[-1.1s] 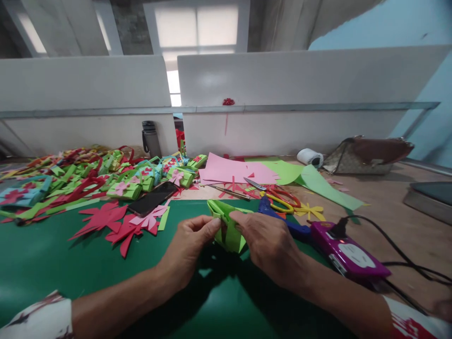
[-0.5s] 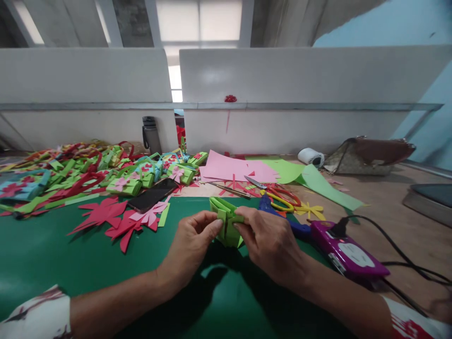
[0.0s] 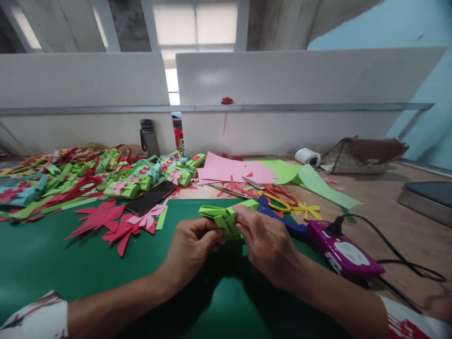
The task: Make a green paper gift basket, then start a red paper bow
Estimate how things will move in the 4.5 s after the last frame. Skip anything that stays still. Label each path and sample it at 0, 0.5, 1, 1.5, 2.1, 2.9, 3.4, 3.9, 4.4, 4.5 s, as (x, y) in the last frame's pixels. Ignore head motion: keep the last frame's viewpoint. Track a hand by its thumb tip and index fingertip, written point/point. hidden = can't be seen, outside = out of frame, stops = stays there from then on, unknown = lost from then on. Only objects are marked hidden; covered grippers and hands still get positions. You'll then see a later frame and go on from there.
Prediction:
green paper basket with handle: (225, 220) (216, 217) (217, 227) (212, 238) (214, 242) (223, 237) (221, 234) (219, 237) (229, 236) (229, 236)
left hand: (224, 232)/(225, 242) (219, 224)/(214, 234) (210, 249)/(214, 251) (199, 242)/(212, 230) (205, 249)/(215, 237) (195, 242)/(206, 236) (197, 239)/(207, 228) (198, 237)/(207, 229) (219, 244)/(228, 232) (219, 244)/(227, 232)
right hand: (241, 225)/(231, 210) (225, 235)/(219, 210) (235, 234)/(217, 218) (230, 247)/(213, 234) (234, 253)/(218, 243) (245, 223)/(244, 208) (246, 231)/(239, 223) (240, 235)/(232, 232) (240, 238)/(232, 231) (245, 233)/(242, 228)

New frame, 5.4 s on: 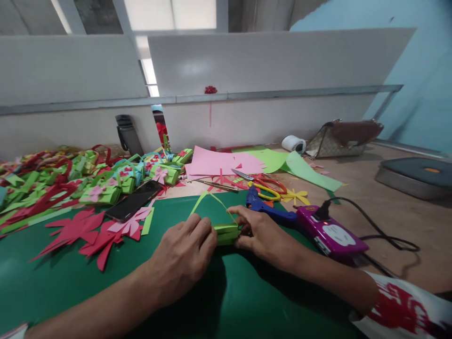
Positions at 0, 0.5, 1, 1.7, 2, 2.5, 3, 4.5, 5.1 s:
green paper basket with handle: (220, 234) (219, 234) (218, 235) (218, 236) (216, 236) (218, 234) (213, 226) (215, 221) (222, 227)
left hand: (211, 241)/(216, 237) (198, 232)/(209, 238) (195, 231)/(207, 238) (193, 236)/(204, 243) (196, 233)/(203, 242) (210, 243)/(214, 229) (204, 226)/(207, 217) (203, 221)/(213, 205) (221, 243)/(231, 227)
right hand: (238, 242)/(224, 212) (239, 241)/(236, 228) (243, 233)/(241, 239) (243, 235)/(241, 240) (241, 234)/(241, 239) (241, 232)/(239, 237) (232, 235)/(234, 226) (235, 221)/(234, 214) (227, 239)/(219, 228)

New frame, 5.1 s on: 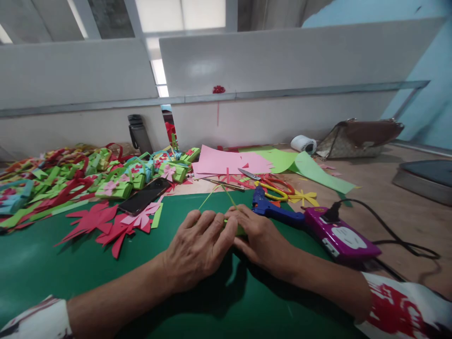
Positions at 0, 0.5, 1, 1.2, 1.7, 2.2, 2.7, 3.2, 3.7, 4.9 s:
green paper basket with handle: (227, 224) (214, 231) (211, 236) (211, 235) (211, 237) (224, 230) (227, 234) (227, 235) (222, 251) (204, 267)
left hand: (226, 239)/(237, 224) (208, 211)/(213, 221) (227, 250)/(223, 233) (225, 250)/(224, 236) (227, 250)/(231, 228) (225, 244)/(234, 200) (236, 272)/(247, 217) (239, 273)/(242, 220) (236, 284)/(249, 243) (196, 295)/(229, 277)
right hand: (233, 236)/(224, 225) (233, 228)/(222, 220) (230, 227)/(224, 225) (231, 224)/(222, 221) (235, 212)/(230, 197) (235, 233)/(232, 204) (245, 230)/(242, 221) (245, 236)/(240, 227) (250, 238)/(242, 233) (238, 270)/(235, 262)

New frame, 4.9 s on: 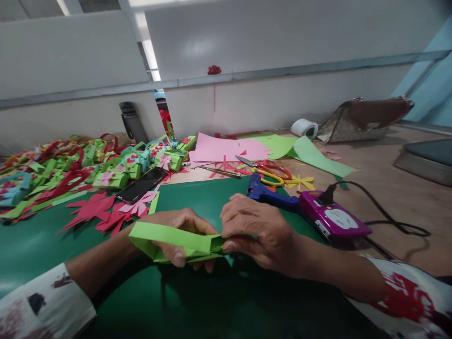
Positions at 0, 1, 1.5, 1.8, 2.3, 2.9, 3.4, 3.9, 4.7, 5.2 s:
green paper basket with handle: (194, 248) (203, 228) (209, 229) (209, 227) (216, 220) (218, 220) (220, 218) (226, 236) (220, 241) (214, 247)
left hand: (183, 273)/(220, 257) (222, 236)/(230, 203) (231, 230)/(224, 200) (228, 226)/(223, 198) (218, 222)/(206, 178) (210, 218)/(220, 222) (214, 220)/(215, 225) (214, 215)/(212, 223) (220, 218)/(216, 206) (217, 198)/(217, 202)
right hand: (224, 250)/(223, 243) (225, 225)/(226, 227) (226, 221)/(225, 225) (227, 220)/(223, 222) (230, 218)/(232, 229) (229, 217)/(233, 225) (232, 214)/(231, 220) (229, 211)/(211, 200) (222, 197)/(230, 205) (221, 199)/(229, 208)

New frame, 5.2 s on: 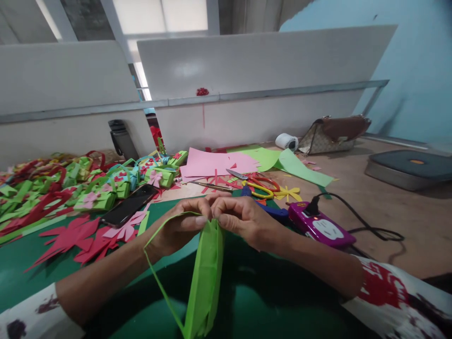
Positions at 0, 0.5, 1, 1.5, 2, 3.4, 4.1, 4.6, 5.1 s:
green paper basket with handle: (207, 274) (208, 276) (196, 272) (214, 251) (214, 248) (232, 257) (234, 256) (232, 252) (225, 235)
left hand: (208, 220)/(208, 223) (210, 228)/(205, 231) (205, 216)/(204, 223) (213, 208)/(207, 218) (206, 214)/(200, 223) (215, 257)/(219, 264) (219, 237)/(215, 212) (197, 214)/(194, 216) (223, 298)/(232, 259)
right hand: (212, 219)/(221, 228) (210, 223)/(222, 233) (212, 223)/(213, 226) (208, 230)/(225, 224) (223, 222)/(233, 238) (225, 225)/(216, 221) (229, 224)/(221, 226) (235, 214)/(234, 222) (238, 204)/(235, 209)

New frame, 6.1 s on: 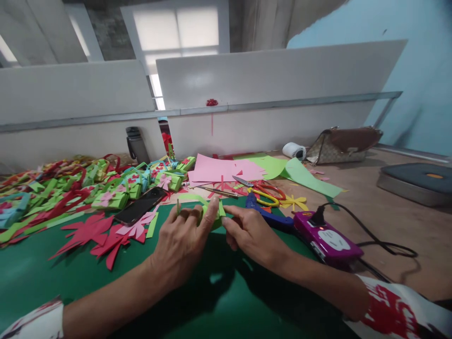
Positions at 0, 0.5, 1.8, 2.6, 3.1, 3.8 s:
green paper basket with handle: (214, 216) (202, 229) (209, 249) (211, 250) (209, 244) (202, 239)
left hand: (200, 224)/(218, 200) (188, 229)/(205, 192) unknown
right hand: (221, 218)/(220, 226) (223, 223)/(224, 227) (223, 251)/(215, 243) (228, 254)/(213, 254) (226, 250)/(222, 250) (229, 233)/(228, 241)

